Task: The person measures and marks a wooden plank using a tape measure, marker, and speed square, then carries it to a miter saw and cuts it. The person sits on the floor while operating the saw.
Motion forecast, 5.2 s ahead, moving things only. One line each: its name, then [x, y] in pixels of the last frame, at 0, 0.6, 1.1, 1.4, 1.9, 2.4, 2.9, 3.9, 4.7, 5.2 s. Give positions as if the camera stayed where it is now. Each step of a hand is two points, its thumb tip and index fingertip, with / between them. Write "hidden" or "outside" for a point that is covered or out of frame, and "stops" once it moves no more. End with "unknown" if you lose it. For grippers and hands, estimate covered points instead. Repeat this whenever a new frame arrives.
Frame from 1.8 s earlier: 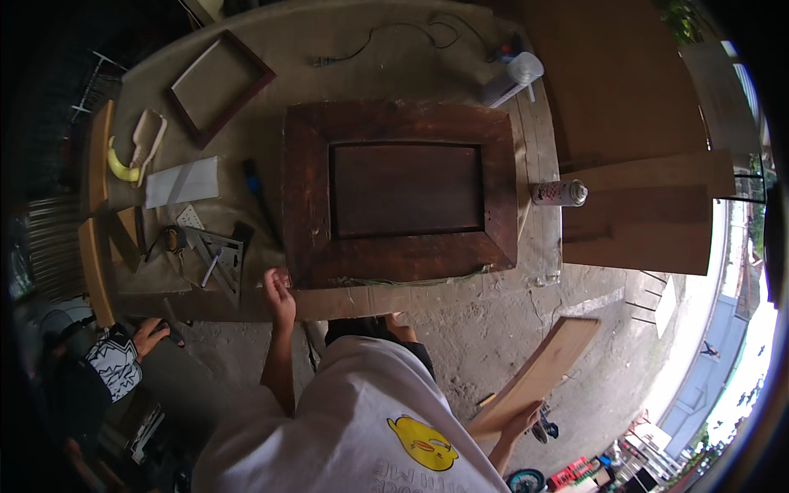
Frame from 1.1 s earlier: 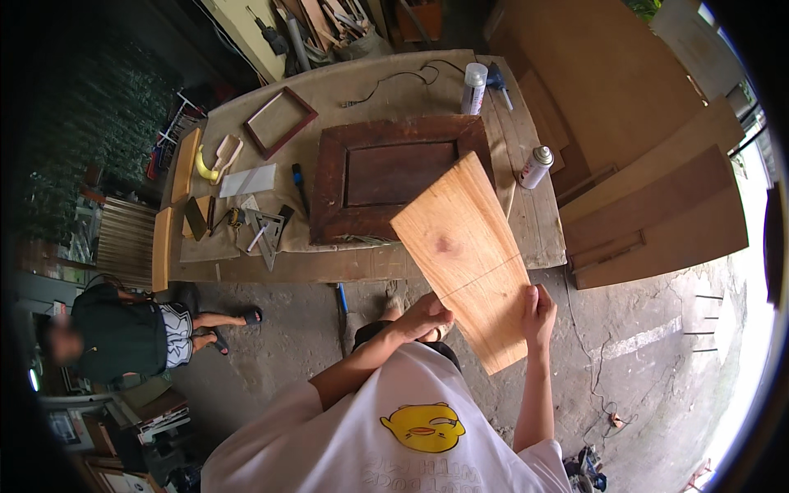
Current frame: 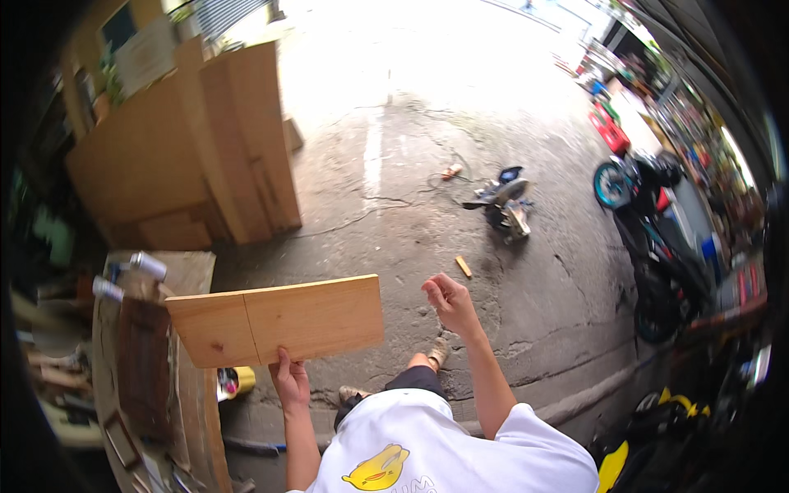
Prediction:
light wooden plank: [281, 320] [454, 203] [510, 216] [524, 241] [561, 225] [584, 188] [588, 182] [554, 196] [514, 217] [511, 216]
left hand: [281, 350]/[274, 337] [448, 209]/[435, 213] [511, 215]/[501, 216] [521, 243]/[513, 243] [563, 225]/[555, 229] [585, 188]/[578, 193] [579, 170]/[575, 178] [568, 217]/[567, 224] [528, 234]/[526, 244] [528, 231]/[525, 242]
right hand: [430, 282]/[428, 290] [603, 307]/[596, 313] [618, 307]/[612, 312] [602, 339]/[599, 345] [637, 245]/[635, 249] [605, 164]/[601, 162] [576, 153]/[579, 156] [538, 168]/[538, 170] [512, 195]/[497, 189] [507, 196]/[495, 190]

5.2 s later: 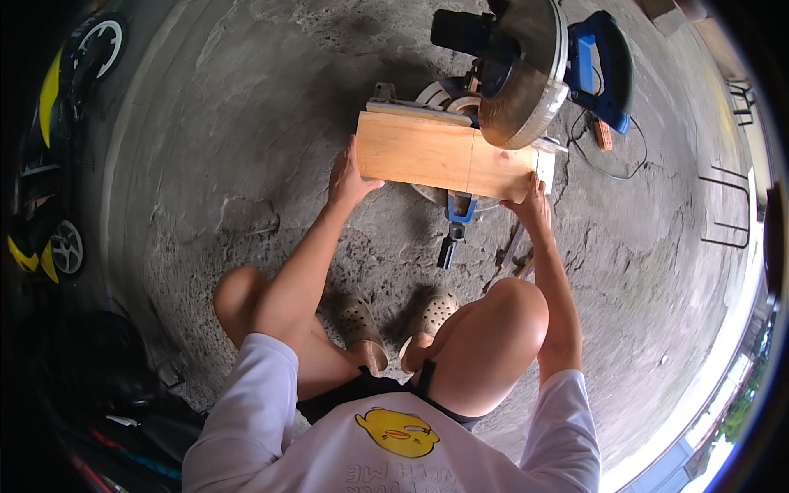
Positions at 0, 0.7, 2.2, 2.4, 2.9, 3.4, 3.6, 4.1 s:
light wooden plank: [446, 155] [442, 153] [428, 151] [429, 150] [426, 150] stops
miter saw head with blue handle: [530, 69] [530, 69] [508, 150] stops
left hand: [380, 186]/[354, 134] [442, 186]/[429, 193] [448, 181]/[445, 189] stops
right hand: [501, 205]/[534, 171] [630, 34]/[639, 39] [590, 153]/[603, 149] [590, 155]/[603, 149] [591, 157]/[604, 153] [594, 162]/[605, 157] stops

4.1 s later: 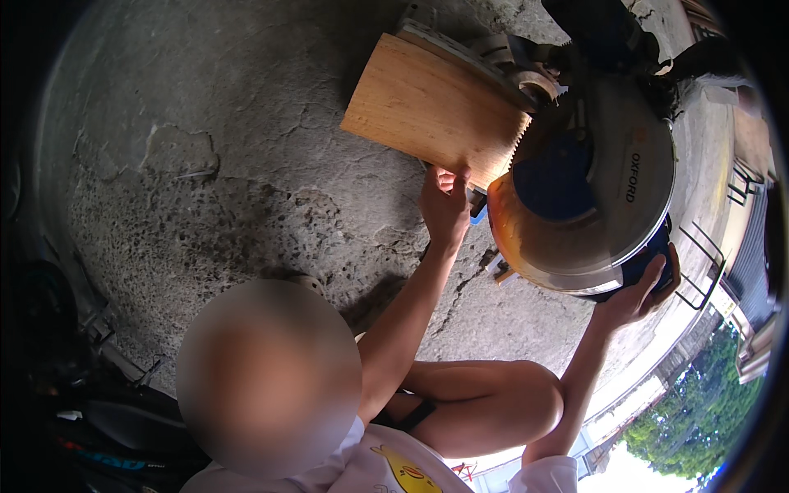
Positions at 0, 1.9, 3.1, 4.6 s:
left hand: [468, 164]/[459, 168] [469, 169]/[458, 176] [473, 165]/[460, 168] [450, 170]/[481, 133]

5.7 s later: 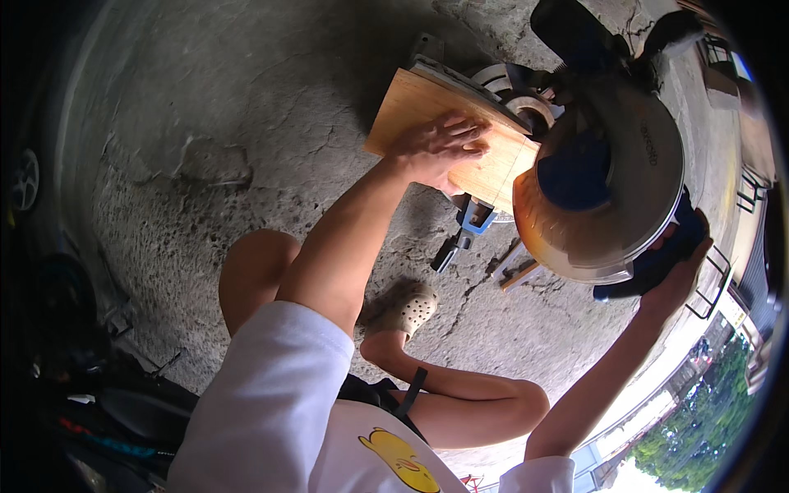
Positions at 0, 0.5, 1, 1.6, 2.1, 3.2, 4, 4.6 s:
miter saw head with blue handle: [600, 179] [577, 193] [572, 195] [569, 195] stops
right hand: [709, 239]/[692, 207] [672, 278]/[660, 240] [662, 284]/[650, 246] [659, 287]/[647, 247] [655, 289]/[645, 248] stops

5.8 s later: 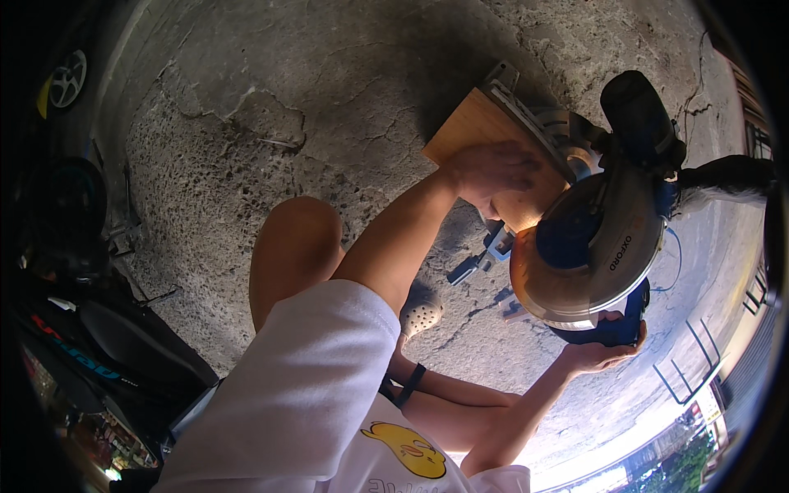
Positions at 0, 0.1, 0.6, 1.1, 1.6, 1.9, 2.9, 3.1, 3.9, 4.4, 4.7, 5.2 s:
light wooden plank: [504, 161] [505, 162] [504, 162] [505, 162] [502, 162] [505, 161] [504, 158] [505, 159] [508, 168] [516, 177] [502, 166] [499, 161]
miter saw head with blue handle: [590, 243] [590, 242] [589, 241] [589, 242] [589, 241] [589, 242] [589, 236] [589, 237] [623, 234] [637, 233] [631, 228] [620, 231]
left hand: [495, 210]/[526, 186] [494, 209]/[526, 186] [494, 210]/[527, 186] [495, 209]/[526, 186] [496, 210]/[528, 185] [496, 208]/[531, 187] [492, 209]/[527, 183] [493, 210]/[529, 182] [489, 210]/[530, 179] [492, 216]/[532, 184] [483, 205]/[522, 175] [480, 202]/[521, 172]
right hand: [638, 356]/[639, 316] [638, 355]/[639, 317] [636, 353]/[638, 315] [635, 354]/[638, 318] [634, 354]/[634, 315] [634, 351]/[635, 315] [635, 347]/[636, 311] [637, 346]/[638, 310] [707, 313]/[697, 281] [719, 309]/[705, 282] [711, 297]/[699, 271] [684, 313]/[676, 284]

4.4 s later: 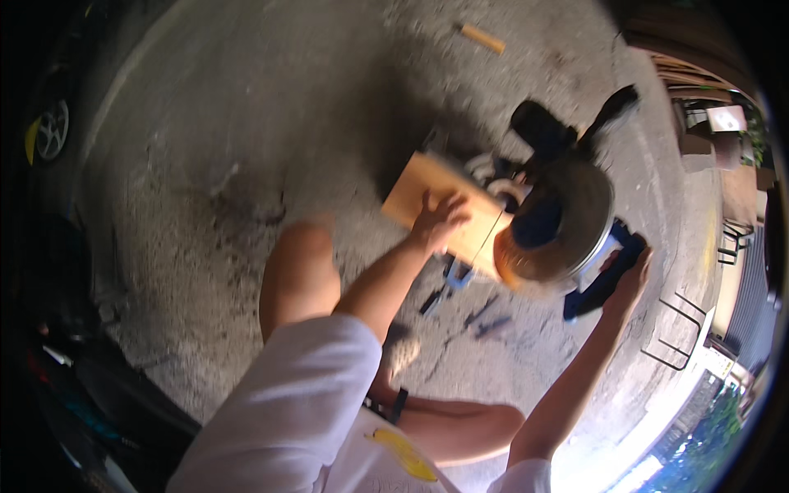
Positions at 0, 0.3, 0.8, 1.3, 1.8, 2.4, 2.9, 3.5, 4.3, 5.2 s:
light wooden plank: [454, 216] [441, 210] [438, 207] [430, 206] [439, 208] stops
miter saw head with blue handle: [557, 224] [547, 221] [538, 226] [525, 227] [527, 240] [523, 240] [521, 240] stops
right hand: [650, 248]/[631, 236] [638, 243]/[620, 230] [619, 266]/[603, 248] [605, 279]/[593, 260] [601, 293]/[591, 270] [596, 299]/[587, 274] [591, 303]/[583, 278] [586, 307]/[578, 282] stops

